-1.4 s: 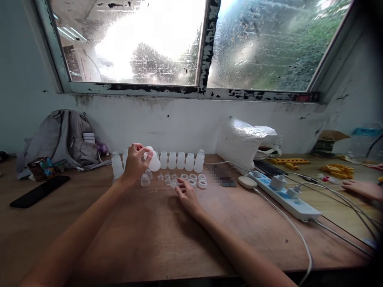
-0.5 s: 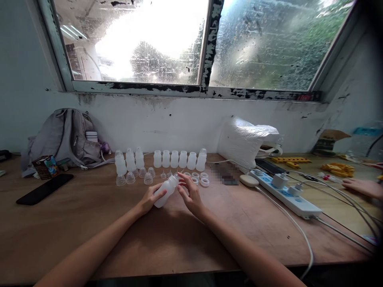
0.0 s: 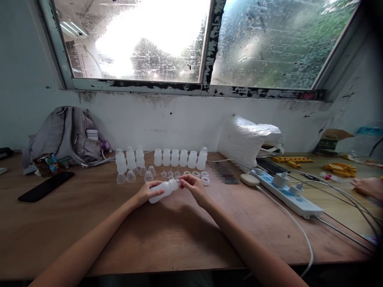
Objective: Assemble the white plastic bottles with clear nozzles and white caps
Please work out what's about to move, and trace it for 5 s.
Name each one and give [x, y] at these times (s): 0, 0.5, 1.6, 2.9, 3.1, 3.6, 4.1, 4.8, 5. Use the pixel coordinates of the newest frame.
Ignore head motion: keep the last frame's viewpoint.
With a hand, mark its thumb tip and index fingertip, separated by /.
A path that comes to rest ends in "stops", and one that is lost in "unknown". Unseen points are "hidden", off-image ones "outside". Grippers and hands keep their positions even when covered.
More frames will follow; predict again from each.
white plastic bottle: [160, 192] [161, 194] [172, 205] [154, 181] [155, 181] [154, 181] [153, 181] [159, 184] [158, 184]
clear nozzle with white collar: [174, 184] [175, 190] hidden [157, 168] [158, 168] [158, 168] [158, 167] [167, 175] [168, 177]
clear dome cap: [148, 176] [148, 176] [148, 176] [164, 158] [162, 160] [158, 164] [158, 163] [169, 172] [170, 174]
left hand: [164, 190]/[167, 185] [165, 197]/[167, 188] [179, 207]/[179, 202] [158, 179]/[158, 177] [158, 179]/[158, 177] [158, 179]/[158, 177] [158, 179]/[157, 177] [164, 189]/[163, 181] [162, 191]/[162, 180]
right hand: [182, 180]/[180, 180] [180, 181]/[187, 192] [174, 184]/[173, 182] [165, 151]/[164, 151] [162, 154]/[161, 154] [158, 159]/[158, 159] [158, 160]/[157, 159] [166, 152]/[161, 171] [165, 155]/[160, 176]

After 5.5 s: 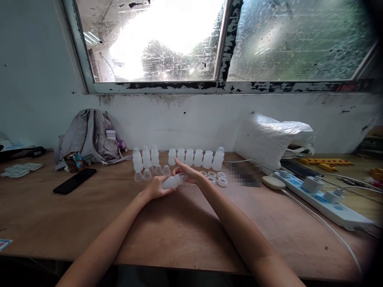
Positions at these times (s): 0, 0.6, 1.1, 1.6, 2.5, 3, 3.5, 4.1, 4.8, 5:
white plastic bottle: [171, 183] [173, 180] [172, 182] [174, 182] [165, 155] [166, 157] stops
clear nozzle with white collar: [180, 179] [176, 174] [172, 170] [173, 172] hidden hidden hidden [164, 150] stops
clear dome cap: [183, 178] [184, 175] [172, 167] [173, 166] hidden hidden hidden [164, 147] stops
clear nozzle: [186, 177] [186, 177] [186, 177] [186, 177] [186, 177] [186, 177] [186, 177] [187, 177] [184, 185] [183, 184]
white screw ring: [203, 174] [203, 174] [203, 174] [203, 174] [203, 174] [203, 174] [203, 174] [203, 174] [196, 170] [187, 173]
left hand: [174, 190]/[175, 179] [176, 188]/[174, 175] [178, 186]/[173, 176] [178, 170]/[173, 163] [166, 145]/[163, 143] [167, 147]/[164, 145] [173, 153]/[172, 151] [189, 177]/[187, 174] [186, 184]/[185, 182] [186, 188]/[184, 179]
right hand: [177, 159]/[175, 176] [175, 157]/[176, 170] [179, 147]/[179, 155] [188, 143]/[186, 150] [194, 142]/[191, 149] [195, 146]/[193, 151] [201, 167]/[203, 168] [204, 177]/[204, 175] [198, 174]/[198, 173] [190, 176]/[190, 176]

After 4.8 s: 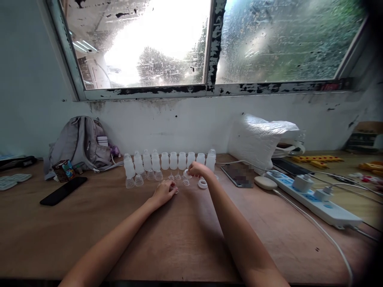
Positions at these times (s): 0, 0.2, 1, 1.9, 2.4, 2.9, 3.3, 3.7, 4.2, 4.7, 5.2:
clear nozzle: [175, 190] [175, 189] [174, 188] [175, 187] [173, 183] [167, 177] [165, 177] [164, 177] [165, 179] [165, 179] [161, 175]
white screw ring: [187, 174] [177, 177] [174, 189] [175, 189] [173, 185] [167, 179] [164, 178] [163, 178] [163, 180] [161, 178] [159, 176]
left hand: [177, 188]/[177, 186] [177, 192]/[176, 184] [176, 193]/[174, 185] [176, 193]/[174, 185] [171, 188]/[172, 180] [167, 179]/[167, 179] [168, 179]/[167, 176] [163, 177]/[164, 179] [166, 179]/[165, 179] [169, 183]/[167, 180] [161, 179]/[160, 176]
right hand: [189, 177]/[190, 176] [181, 181]/[181, 180] [176, 186]/[177, 186] [176, 183]/[176, 183] [172, 179]/[174, 179] [166, 180]/[166, 176] [167, 179]/[167, 176] [167, 180]/[167, 178] [168, 180]/[168, 176] [169, 180]/[169, 177] [166, 178]/[163, 176]

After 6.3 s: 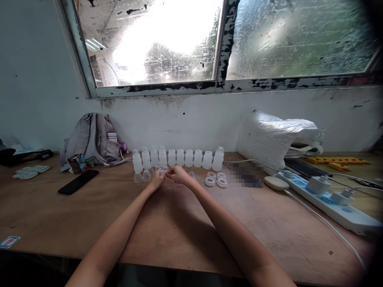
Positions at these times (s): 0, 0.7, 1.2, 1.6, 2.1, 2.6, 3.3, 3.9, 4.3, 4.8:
white plastic bottle: [172, 158] [172, 158] [172, 158] [172, 158] [172, 157] [173, 157] [174, 156] [177, 181] [177, 182] [181, 180]
clear nozzle: [165, 173] [164, 173] [178, 160] [191, 151] [196, 148] [197, 149] [196, 149] [187, 159] [186, 164] [183, 164]
white screw ring: [162, 173] [162, 174] [174, 161] [187, 151] [193, 148] [194, 149] [193, 149] [183, 161] [184, 168] [182, 169]
left hand: [167, 170]/[166, 175] [164, 170]/[165, 174] [162, 170]/[165, 173] [165, 169]/[166, 169] [172, 154]/[171, 152] [175, 157]/[170, 151] [177, 153]/[172, 151] [176, 173]/[172, 173] [183, 181]/[176, 169] [185, 184]/[183, 176]
right hand: [166, 176]/[169, 178] [166, 176]/[168, 182] [181, 158]/[184, 165] [194, 147]/[195, 156] [199, 146]/[200, 152] [199, 147]/[200, 153] [198, 147]/[200, 153] [188, 159]/[190, 160] [189, 164]/[187, 163] [187, 165]/[184, 165]

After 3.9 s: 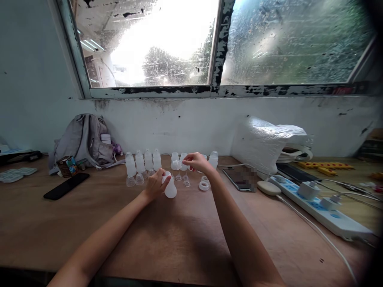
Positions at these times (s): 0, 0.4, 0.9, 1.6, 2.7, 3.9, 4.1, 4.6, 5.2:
clear nozzle: [180, 163] [179, 169] [176, 169] [178, 168] [176, 169] [175, 171] [175, 171] [175, 167] [179, 172]
white screw ring: [177, 165] [177, 172] [175, 173] [176, 172] [174, 173] [179, 177] [173, 175] [173, 171] [177, 176]
left hand: [168, 177]/[165, 177] [176, 186]/[169, 173] [178, 189]/[177, 180] [175, 185]/[172, 180] [169, 179]/[175, 183] [168, 179]/[179, 190] [165, 176]/[176, 187] [164, 175]/[176, 185] [166, 177]/[178, 188]
right hand: [182, 163]/[184, 164] [182, 168]/[180, 167] [180, 169]/[177, 169] [179, 167]/[178, 168] [174, 176]/[172, 169] [171, 173]/[176, 179] [174, 175]/[170, 172] [175, 167]/[171, 164] [173, 168]/[184, 175]

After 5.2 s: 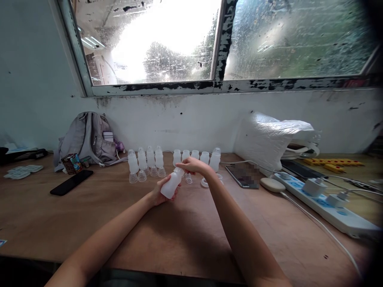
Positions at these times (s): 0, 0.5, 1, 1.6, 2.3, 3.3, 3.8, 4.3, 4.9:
white plastic bottle: [171, 185] [170, 180] [169, 182] [169, 180] [171, 181] [169, 180] [170, 177] [169, 180] [168, 180]
clear nozzle: [181, 168] [176, 161] hidden hidden hidden [170, 167] [169, 164] [167, 166] [167, 166]
white screw ring: [179, 172] [174, 165] [175, 169] [171, 169] [171, 169] [170, 170] [169, 169] [168, 171] [167, 172]
clear dome cap: [142, 176] [142, 176] [142, 176] [142, 176] [142, 176] [142, 176] [142, 175] [142, 174] [159, 165]
left hand: [169, 174]/[180, 185] [167, 171]/[178, 179] [171, 174]/[178, 181] [171, 173]/[175, 178] [177, 183]/[175, 178] unknown
right hand: [176, 165]/[186, 171] [172, 160]/[174, 161] [171, 162]/[169, 166] [167, 164]/[166, 166] [167, 166]/[168, 167] [164, 172]/[169, 164] [165, 184]/[169, 174] [164, 187]/[165, 177] [164, 188]/[165, 178]

